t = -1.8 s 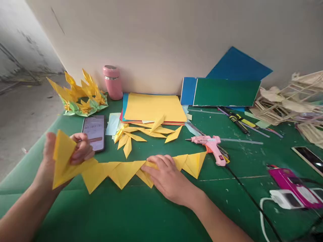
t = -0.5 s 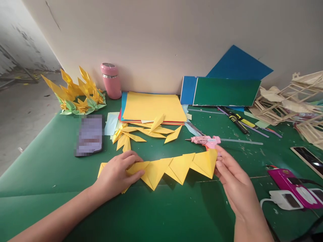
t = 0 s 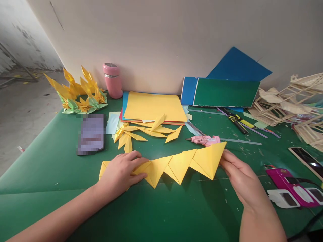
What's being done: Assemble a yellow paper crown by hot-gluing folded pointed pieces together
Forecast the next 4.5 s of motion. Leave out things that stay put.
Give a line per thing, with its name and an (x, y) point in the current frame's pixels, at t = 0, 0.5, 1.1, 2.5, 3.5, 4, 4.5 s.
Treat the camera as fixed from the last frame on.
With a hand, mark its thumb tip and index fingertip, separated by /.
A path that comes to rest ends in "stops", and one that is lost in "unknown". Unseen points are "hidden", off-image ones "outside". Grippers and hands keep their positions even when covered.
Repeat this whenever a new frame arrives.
yellow paper crown band: (159, 168) (159, 170) (145, 174) stops
left hand: (145, 171)/(148, 162) (145, 171)/(148, 162) (134, 183)/(137, 167) (132, 171)/(144, 164) (138, 176)/(148, 169) (143, 175)/(150, 167) (143, 176)/(152, 169)
right hand: (215, 153)/(208, 145) (193, 157)/(181, 160) (155, 167)/(152, 164) (159, 161)/(156, 162) (156, 163)/(159, 161) (157, 161)/(157, 164) (156, 161)/(156, 164)

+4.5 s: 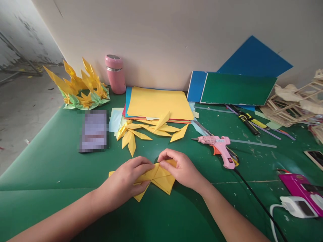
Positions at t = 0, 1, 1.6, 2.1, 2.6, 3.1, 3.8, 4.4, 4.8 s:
left hand: (146, 177)/(155, 170) (154, 178)/(154, 175) (154, 178)/(154, 174) (154, 179)/(154, 174) (154, 176)/(152, 171) (151, 178)/(150, 175) (151, 171)/(152, 176) (148, 171)/(149, 177) (149, 173)/(149, 178)
right hand: (160, 162)/(160, 164) (165, 173)/(158, 162) (174, 182)/(162, 171) (168, 193)/(157, 172) (174, 175)/(162, 178) (167, 176)/(161, 175) (162, 170)/(157, 170) stops

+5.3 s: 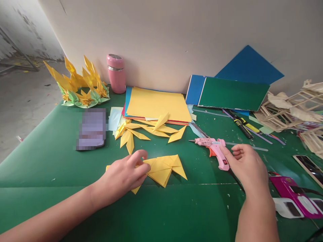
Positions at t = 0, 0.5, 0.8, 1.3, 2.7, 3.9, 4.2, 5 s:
pink hot glue gun: (215, 148) (214, 146) (221, 142) (190, 157) (178, 162) (199, 145) (212, 141) (214, 141)
left hand: (142, 167)/(142, 171) (140, 169)/(140, 171) (144, 170)/(142, 174) (143, 165)/(146, 169) (144, 165)/(146, 169) (147, 171)/(151, 174) (146, 172)/(150, 173) (145, 170)/(152, 169)
right hand: (219, 144)/(231, 152) (215, 155)/(219, 155) (220, 151)/(220, 147) (186, 166)/(185, 166) (175, 169)/(166, 161) (196, 147)/(195, 148) (207, 143)/(212, 148) (215, 142)/(215, 145)

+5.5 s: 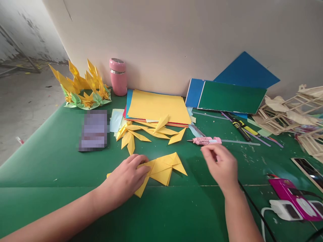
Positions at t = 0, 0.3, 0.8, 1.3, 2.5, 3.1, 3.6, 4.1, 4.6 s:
yellow paper crown band: (152, 169) (152, 169) (153, 173) (151, 177) (156, 160) (159, 150) (157, 150) (157, 148) (179, 159)
left hand: (145, 171)/(149, 172) (144, 170)/(149, 170) (146, 169)/(150, 168) (151, 162)/(146, 163) (132, 143)/(125, 154) (129, 143)/(135, 144) (124, 139)/(134, 139) (135, 158)/(132, 133) (128, 136)/(128, 148)
right hand: (203, 147)/(202, 153) (172, 159)/(166, 153) (176, 159)/(171, 153) (163, 165)/(153, 158) (179, 151)/(177, 155) (181, 147)/(181, 145) (193, 152)/(176, 136) (180, 150)/(175, 139) (189, 143)/(182, 137)

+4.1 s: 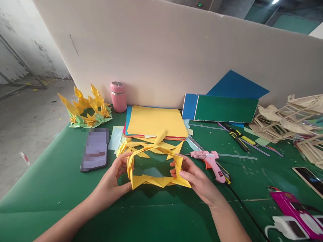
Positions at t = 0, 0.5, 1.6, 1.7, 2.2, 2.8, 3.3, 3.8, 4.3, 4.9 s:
yellow paper crown band: (156, 168) (178, 178) (193, 143) (192, 138) (163, 136) (156, 140) (152, 140) (152, 142) (151, 146) (151, 142)
large yellow folded paper point: (160, 138) hidden (172, 198) (170, 203) stops
large yellow folded paper point: hidden hidden (158, 173) (157, 172) (163, 182) stops
large yellow folded paper point: hidden hidden hidden (154, 222) (154, 233) stops
left hand: (136, 179)/(133, 154) (130, 158)/(129, 169) (169, 239)/(182, 219) (164, 203)/(175, 193) (148, 192)/(149, 172) (145, 148)/(157, 143) (136, 143)/(136, 137) (132, 144)/(138, 142) (138, 152)/(136, 148) (136, 149)/(141, 141)
right hand: (178, 170)/(174, 157) (186, 163)/(180, 156) (205, 137)/(202, 131) (203, 134)/(200, 132) (174, 133)/(176, 132) (166, 152)/(160, 148) (172, 145)/(173, 145) (173, 146)/(171, 148) (171, 152)/(170, 151) (176, 150)/(173, 140)

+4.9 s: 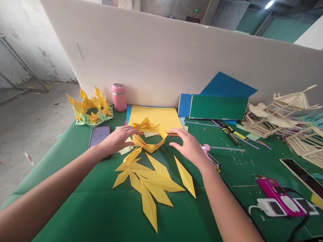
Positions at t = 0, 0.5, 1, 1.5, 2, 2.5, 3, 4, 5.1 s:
pink hot glue gun: (206, 150) (202, 153) (200, 152) (205, 146) (178, 142) (183, 141) (177, 152) (167, 159) (166, 159)
small yellow folded paper point: (121, 178) (121, 178) (122, 184) (122, 188) stops
small yellow folded paper point: (136, 153) (136, 153) (137, 159) (140, 160) (137, 159) (144, 156) stops
small yellow folded paper point: hidden (139, 167) (140, 166) (139, 169) (127, 177) stops
small yellow folded paper point: hidden hidden hidden (132, 164) (131, 166) (134, 160) (139, 159) stops
left hand: (136, 142)/(140, 136) (132, 154)/(129, 153) (132, 161)/(130, 165) (132, 163)/(129, 166) (134, 167)/(136, 166) (129, 159)/(132, 162) (140, 159)/(140, 154) (135, 152)/(133, 155) (140, 155)/(139, 153)
right hand: (171, 142)/(168, 133) (205, 150)/(212, 154) (199, 157)/(205, 155) (206, 153)/(210, 148) (179, 151)/(177, 144) (182, 150)/(180, 149) (171, 159)/(170, 161) (165, 166)/(160, 163) (164, 166)/(157, 159)

